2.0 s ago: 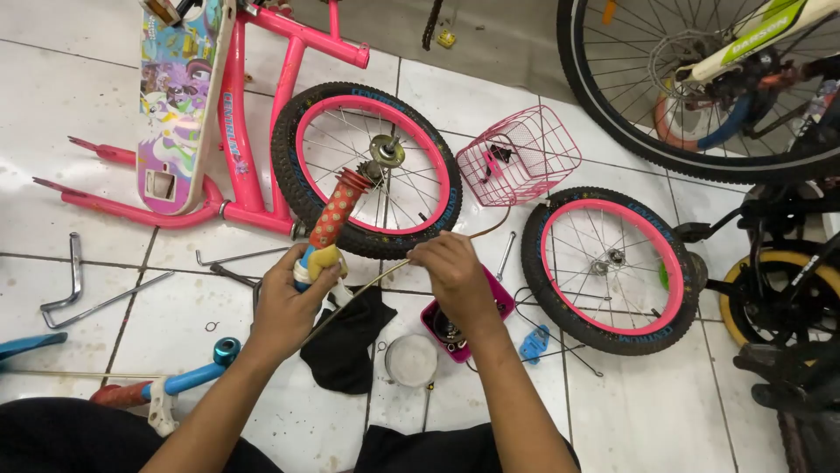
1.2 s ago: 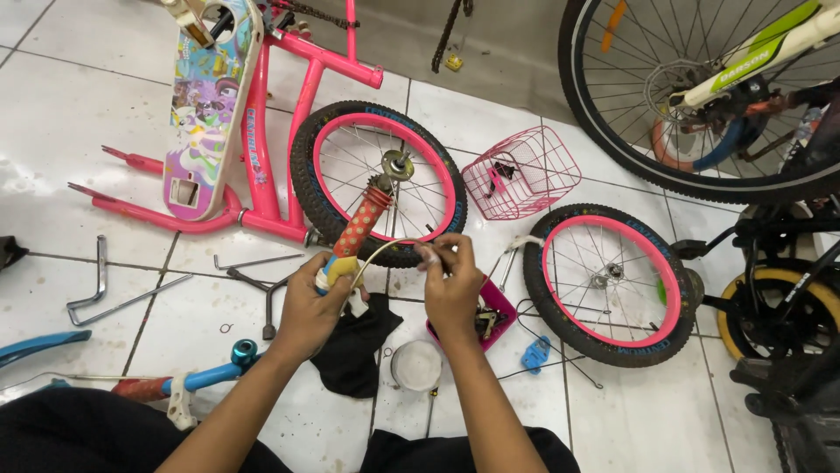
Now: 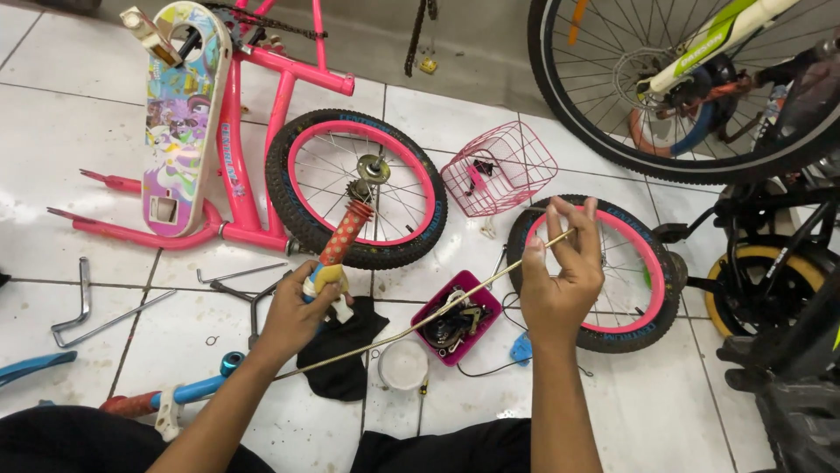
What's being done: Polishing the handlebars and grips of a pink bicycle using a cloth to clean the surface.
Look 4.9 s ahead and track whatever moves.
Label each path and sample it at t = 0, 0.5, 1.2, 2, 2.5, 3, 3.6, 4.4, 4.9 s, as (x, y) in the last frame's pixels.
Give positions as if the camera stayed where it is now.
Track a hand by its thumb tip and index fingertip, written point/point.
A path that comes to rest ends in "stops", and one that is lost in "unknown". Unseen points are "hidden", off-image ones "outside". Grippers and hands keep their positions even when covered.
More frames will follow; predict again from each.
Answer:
beige brake cable: (453, 305) (477, 332) (411, 339) (557, 326) (561, 365) (552, 343) (569, 351) (658, 373) (670, 334)
right hand: (530, 238)/(548, 206) (502, 280)/(535, 235) (373, 336)/(355, 353) (578, 305)/(615, 258) (564, 365)/(593, 368) (433, 357)/(449, 317) (446, 324)/(436, 302) (517, 326)/(521, 323) (521, 322)/(519, 315)

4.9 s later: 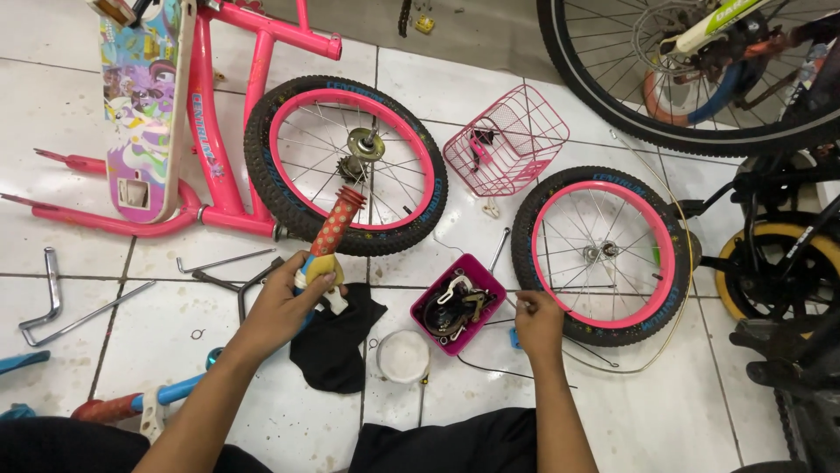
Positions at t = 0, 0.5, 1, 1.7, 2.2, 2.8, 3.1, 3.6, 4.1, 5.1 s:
blue handlebar with red grips: (256, 352) (257, 355) (252, 353) (250, 355) (255, 355) (265, 364) (267, 365) (265, 364) (264, 364) (272, 370)
beige brake cable: (680, 322) (663, 312) stops
small yellow polishing sponge: (322, 268) (333, 272) (334, 270) (338, 272) (343, 278) (375, 285) (363, 285) (347, 292) (340, 304) (398, 319)
left hand: (332, 275)/(336, 272) (338, 285)/(344, 276) (334, 289)/(342, 269) (339, 288)/(347, 273) (345, 295)/(351, 281) (350, 328)/(355, 280) (356, 329)/(352, 300) (353, 325)/(356, 274) (351, 320)/(355, 265) (340, 310)/(356, 260)
right hand: (519, 304)/(517, 297) (400, 336)/(398, 325) (380, 337)/(369, 316) (412, 364)/(416, 347) (413, 372)/(414, 346) (373, 290)/(385, 285) (361, 290)/(370, 282) (347, 306)/(348, 293) (343, 309)/(345, 300) (406, 305)/(391, 298)

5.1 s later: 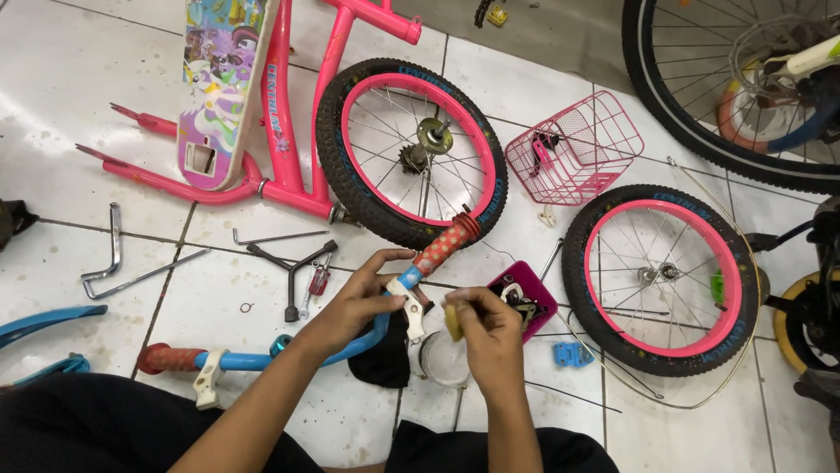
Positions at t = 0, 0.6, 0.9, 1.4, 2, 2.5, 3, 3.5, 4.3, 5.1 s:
blue handlebar with red grips: (328, 355) (331, 360) (326, 370) (330, 366) (327, 346) (326, 341) (322, 320) (317, 310) (329, 246) (307, 289)
small yellow polishing sponge: (453, 321) (424, 342) (419, 341) (432, 347) (430, 352) (429, 357) (437, 355) (445, 354) (434, 326) (435, 311)
left hand: (400, 305)/(417, 256) (404, 288)/(407, 264) (408, 309)/(414, 257) (422, 332)/(420, 292) (416, 347)/(407, 315) (414, 343)/(413, 277) (417, 338)/(412, 234) (370, 315)/(370, 300) (329, 257)/(345, 241) (340, 293)/(325, 294)
right hand: (462, 308)/(448, 298) (386, 339)/(391, 336) (394, 332)/(388, 321) (421, 307)/(410, 312) (411, 327)/(410, 334) (413, 322)/(404, 335) (404, 321)/(397, 328) (429, 316)/(411, 324) (440, 291)/(417, 300) (454, 276)/(455, 269)

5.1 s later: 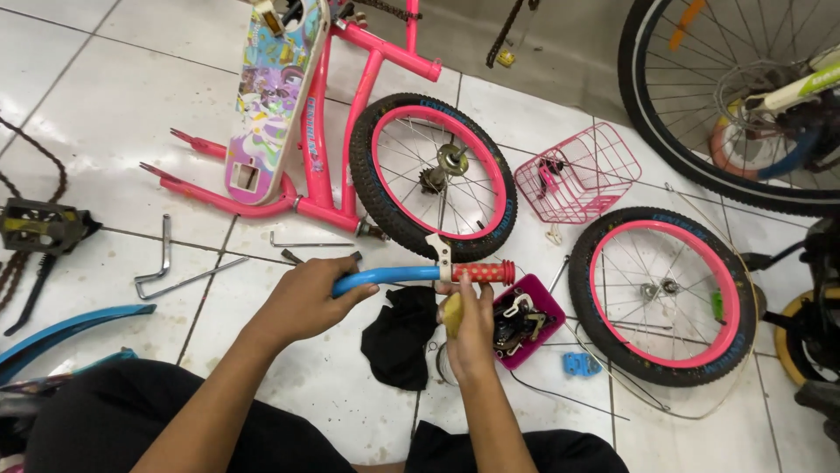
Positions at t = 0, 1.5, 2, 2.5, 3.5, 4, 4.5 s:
blue handlebar with red grips: (339, 285) (365, 318) (369, 322) (367, 311) (365, 318) (363, 312) (362, 311)
small yellow polishing sponge: (451, 311) (454, 274) (434, 280) (413, 287) hidden hidden hidden
left hand: (369, 288)/(354, 290) (408, 313)/(382, 310) (412, 317)/(384, 315) (397, 308)/(378, 301) (393, 324)/(393, 310) (391, 313)/(389, 303) (392, 311)/(387, 302)
right hand: (469, 277)/(470, 272) (445, 292)/(440, 267) (440, 297)/(430, 280) (417, 299)/(411, 284) (452, 285)/(442, 273) (435, 290)/(428, 274) (425, 293)/(420, 276)

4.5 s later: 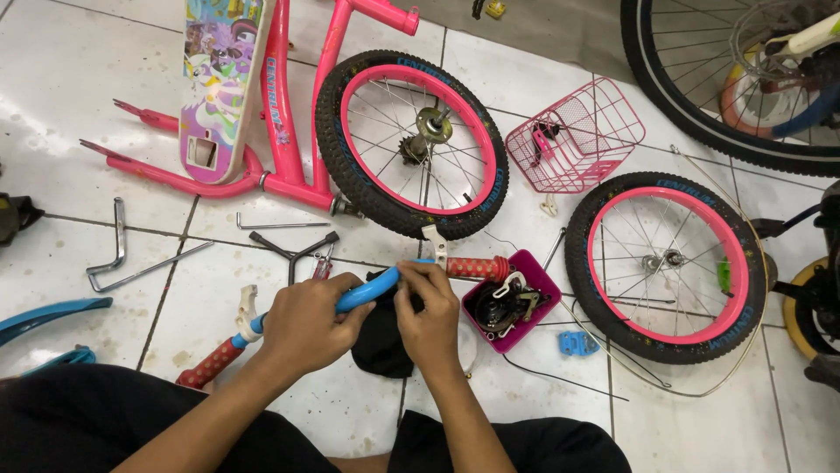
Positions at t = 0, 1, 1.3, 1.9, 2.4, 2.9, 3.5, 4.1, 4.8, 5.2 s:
small yellow polishing sponge: hidden (380, 294) (391, 288) (411, 277) hidden hidden hidden (407, 276) (394, 283) (400, 277)
right hand: (401, 284)/(394, 267) (383, 294)/(373, 273) (421, 277)/(413, 258) (414, 282)/(404, 265) (402, 286)/(395, 267) (376, 315)/(362, 291) (415, 282)/(401, 267) (408, 287)/(397, 265) (395, 291)/(381, 272) (401, 291)/(389, 271)

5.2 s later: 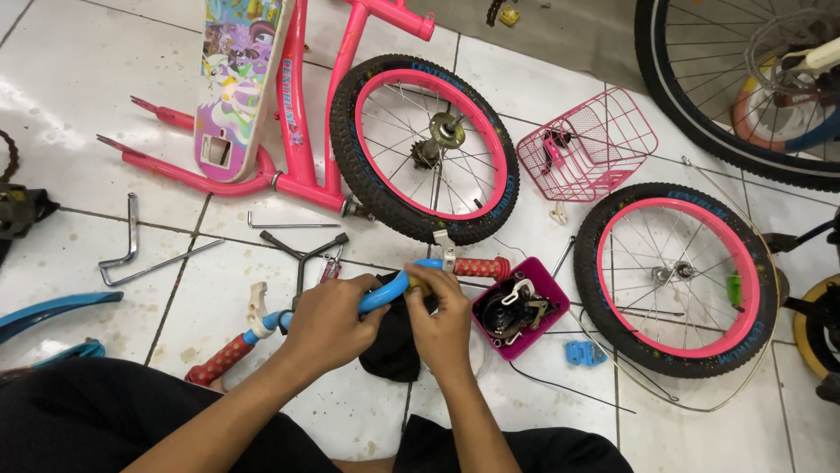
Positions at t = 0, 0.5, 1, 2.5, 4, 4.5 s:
blue handlebar with red grips: (352, 307) (353, 305) (352, 309) (340, 304) (306, 292) (310, 293)
small yellow polishing sponge: (413, 280) hidden hidden hidden (360, 277) (385, 274)
left hand: (375, 311)/(378, 291) (373, 313)/(379, 293) (374, 321)/(377, 264) (349, 319)/(377, 265) (315, 304)/(330, 287) (316, 306)/(329, 285)
right hand: (413, 294)/(403, 274) (414, 296)/(405, 270) (393, 321)/(376, 297) (382, 306)/(367, 282) (366, 282)/(363, 270) (386, 278)/(384, 272)

